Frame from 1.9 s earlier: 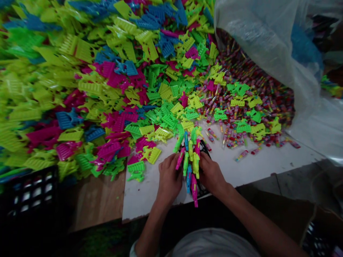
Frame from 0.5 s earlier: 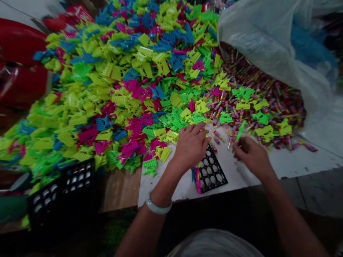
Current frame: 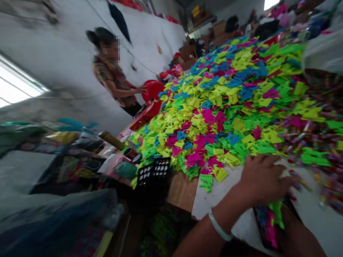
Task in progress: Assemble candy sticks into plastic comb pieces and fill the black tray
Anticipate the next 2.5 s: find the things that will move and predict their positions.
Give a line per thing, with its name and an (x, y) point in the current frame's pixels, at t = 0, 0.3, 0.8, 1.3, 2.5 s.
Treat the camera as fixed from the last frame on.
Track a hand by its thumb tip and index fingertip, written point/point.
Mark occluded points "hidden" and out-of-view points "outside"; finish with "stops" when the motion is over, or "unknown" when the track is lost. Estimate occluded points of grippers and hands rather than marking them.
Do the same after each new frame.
green comb piece with candy stick: (277, 213) (274, 211) (273, 201) stops
green comb piece with candy stick: (314, 157) (314, 157) (314, 157) (310, 152) (272, 238)
left hand: (302, 186)/(286, 171) (296, 183)/(289, 167) (288, 173)/(286, 159) (282, 171)/(281, 161) (283, 171)/(283, 161)
right hand: (268, 219)/(263, 194) (272, 216)/(264, 197) outside/(340, 191) (311, 162)/(315, 165) (267, 235)/(258, 220)

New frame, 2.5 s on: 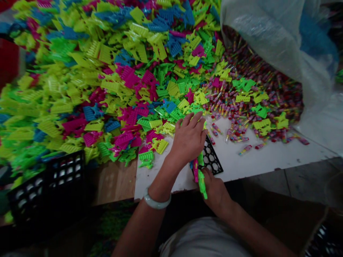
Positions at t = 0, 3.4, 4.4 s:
left hand: (206, 130)/(206, 122) (179, 129)/(185, 127) (185, 127)/(178, 116)
right hand: (200, 182)/(194, 175) (236, 120)/(232, 119) (234, 127)/(228, 124)

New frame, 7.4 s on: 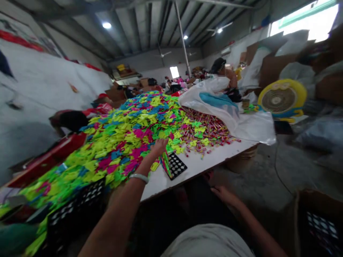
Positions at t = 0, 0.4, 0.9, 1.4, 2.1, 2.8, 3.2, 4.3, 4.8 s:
yellow comb piece with candy stick: (197, 149) (197, 149) (197, 149) (197, 149) (197, 149) (192, 147) (179, 171) (168, 165) (168, 165)
green comb piece with candy stick: (195, 134) (195, 134) (195, 134) (195, 134) (195, 134) (195, 134) (195, 134) (174, 143) (172, 145)
right hand: (209, 186)/(210, 190) (200, 151)/(198, 151) (200, 131)/(203, 132) (193, 140)/(198, 144) (172, 163)/(170, 162) (187, 152)/(188, 152) (175, 172)/(172, 171) (171, 148)/(173, 150) (171, 152)/(171, 152)

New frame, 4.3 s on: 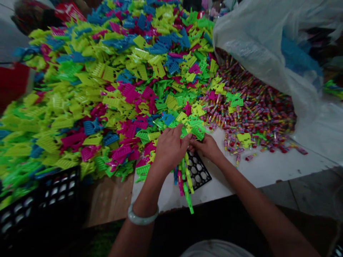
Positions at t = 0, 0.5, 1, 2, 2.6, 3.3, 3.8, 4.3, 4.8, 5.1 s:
green comb piece with candy stick: (197, 131) (190, 130) hidden hidden hidden hidden hidden hidden hidden hidden
green comb piece with candy stick: (231, 97) (231, 97) (231, 97) (194, 146) hidden hidden hidden hidden hidden hidden
yellow comb piece with candy stick: (233, 109) (233, 109) (233, 109) (233, 109) (230, 109) (198, 156) (190, 166) stops
green comb piece with candy stick: (237, 101) (237, 101) (237, 101) (237, 101) (237, 101) (237, 101) (237, 101) (229, 97) (217, 115) (224, 124)
left hand: (190, 136)/(182, 126) (186, 134)/(182, 125) (187, 134)/(188, 133) (190, 137)/(191, 131) (192, 138)/(192, 134) (192, 137)/(192, 134) (193, 138)/(191, 133) (191, 138)/(190, 133) (191, 138)/(190, 132) (199, 147)/(189, 131)
right hand: (190, 140)/(191, 141) (185, 140)/(186, 141) (215, 119)/(215, 117) (189, 151)/(187, 147) (232, 123)/(235, 122) (190, 168)/(191, 170) (193, 172)/(187, 165) (231, 105)/(233, 96) (227, 105)/(223, 105) (218, 134)/(220, 134)

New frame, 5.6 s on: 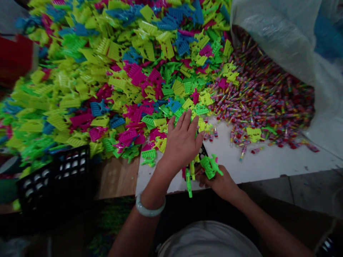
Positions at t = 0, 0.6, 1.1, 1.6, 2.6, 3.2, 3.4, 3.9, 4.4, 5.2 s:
green comb piece with candy stick: (210, 166) (197, 186) stops
yellow comb piece with candy stick: hidden (204, 125) (213, 109) (211, 139) (198, 167) stops
yellow comb piece with candy stick: (232, 75) (232, 75) (232, 75) (232, 75) (227, 69) (220, 115) (208, 127) (208, 131) (203, 125) hidden
yellow comb piece with candy stick: hidden hidden hidden hidden hidden (223, 94) (223, 94) (223, 94) (223, 94) (212, 117)
right hand: (198, 175)/(197, 175) (213, 135)/(208, 133) (219, 118)/(220, 117) (200, 154)/(202, 157) (234, 85)/(234, 76) (215, 130)/(218, 127) (210, 142)/(212, 139) (197, 148)/(197, 148) (198, 150)/(189, 141) (220, 126)/(219, 124)

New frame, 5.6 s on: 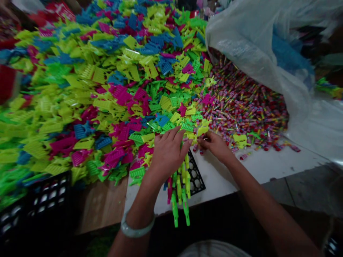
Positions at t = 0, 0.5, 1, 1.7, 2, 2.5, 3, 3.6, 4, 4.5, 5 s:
yellow comb piece with candy stick: (203, 128) (188, 132) (195, 133) (197, 131) (191, 132) hidden hidden hidden hidden hidden hidden
green comb piece with candy stick: (197, 117) (197, 117) (197, 117) (197, 117) (197, 117) (197, 120) (197, 138) hidden hidden hidden hidden
pink comb piece with candy stick: (207, 100) (207, 100) (207, 100) (207, 100) (207, 100) (207, 100) (207, 100) (205, 96) (206, 115) (209, 119) (202, 150)
left hand: (191, 141)/(186, 132) (187, 140)/(185, 127) (187, 140)/(184, 129) (186, 139)/(184, 127) (187, 140)/(187, 126) (187, 140)/(187, 130) (188, 140)/(188, 129) (188, 140)/(188, 131) (188, 140)/(187, 130) (195, 150)/(191, 133) (193, 149)/(191, 133)
right hand: (197, 140)/(200, 141) (186, 143)/(187, 142) (188, 141)/(189, 144) (189, 141)/(190, 143) (188, 146)/(184, 144) (201, 128)/(203, 129) (189, 150)/(191, 150) (200, 103)/(198, 97) (207, 125)/(200, 123) (209, 126)/(213, 127) (195, 159)/(195, 159)

